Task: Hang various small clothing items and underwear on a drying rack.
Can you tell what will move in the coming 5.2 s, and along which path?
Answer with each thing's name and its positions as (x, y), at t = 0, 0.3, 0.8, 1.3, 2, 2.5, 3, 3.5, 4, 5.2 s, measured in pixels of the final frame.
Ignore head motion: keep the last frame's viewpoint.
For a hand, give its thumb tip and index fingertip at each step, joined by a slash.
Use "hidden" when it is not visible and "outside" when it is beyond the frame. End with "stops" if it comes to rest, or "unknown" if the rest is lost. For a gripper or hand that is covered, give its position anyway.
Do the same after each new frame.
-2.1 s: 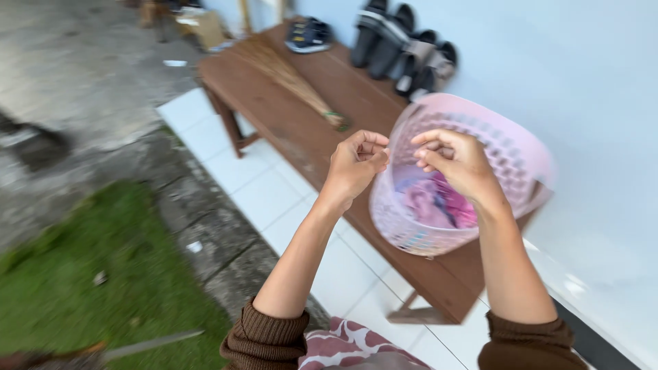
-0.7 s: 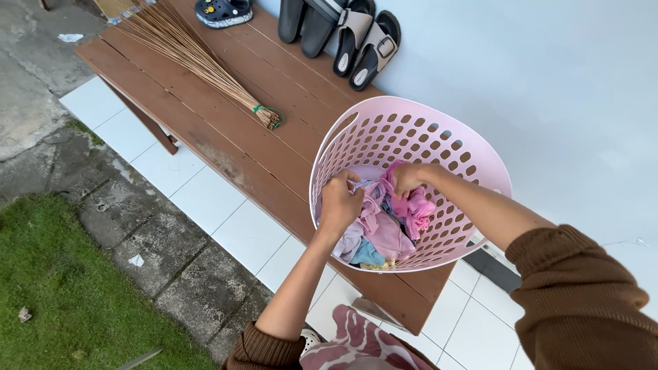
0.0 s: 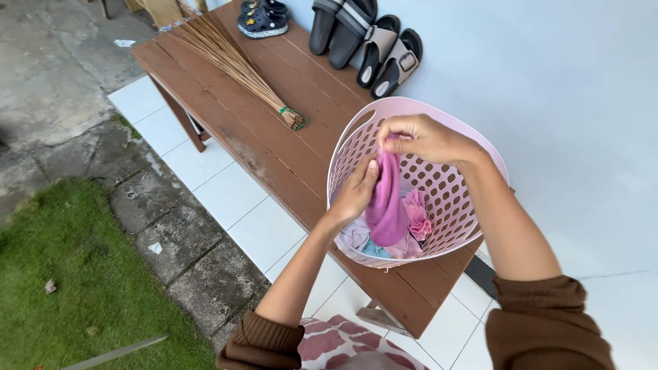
small bright pink shorts: (386, 200) (339, 213) (193, 288) (165, 347) outside outside outside outside hidden outside
left hand: (377, 164)/(382, 155) (322, 173)/(321, 178) (132, 273)/(143, 275) (108, 360)/(124, 339) outside outside outside unknown
right hand: (383, 149)/(382, 151) (345, 149)/(341, 148) (212, 249)/(205, 244) (187, 287)/(176, 304) (102, 312)/(79, 331) (97, 347)/(97, 336) outside outside unknown

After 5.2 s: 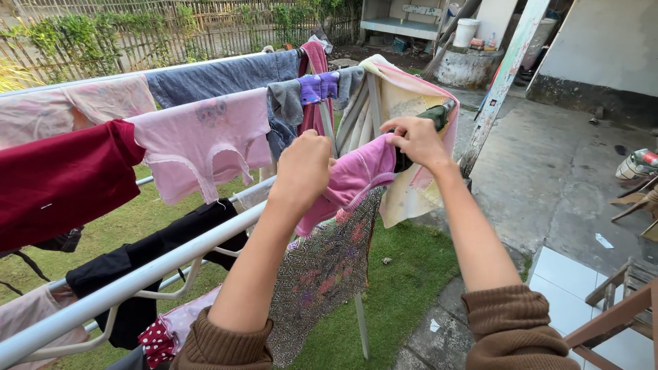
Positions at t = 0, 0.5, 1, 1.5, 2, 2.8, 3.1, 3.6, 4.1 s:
small bright pink shorts: (355, 175) (353, 169) (329, 170) hidden hidden hidden hidden hidden hidden
left hand: (332, 162)/(323, 156) (314, 170)/(318, 164) (424, 182)/(411, 179) outside outside outside outside outside outside
right hand: (389, 139)/(385, 128) (392, 138)/(390, 131) (460, 171)/(459, 161) outside outside outside outside outside outside

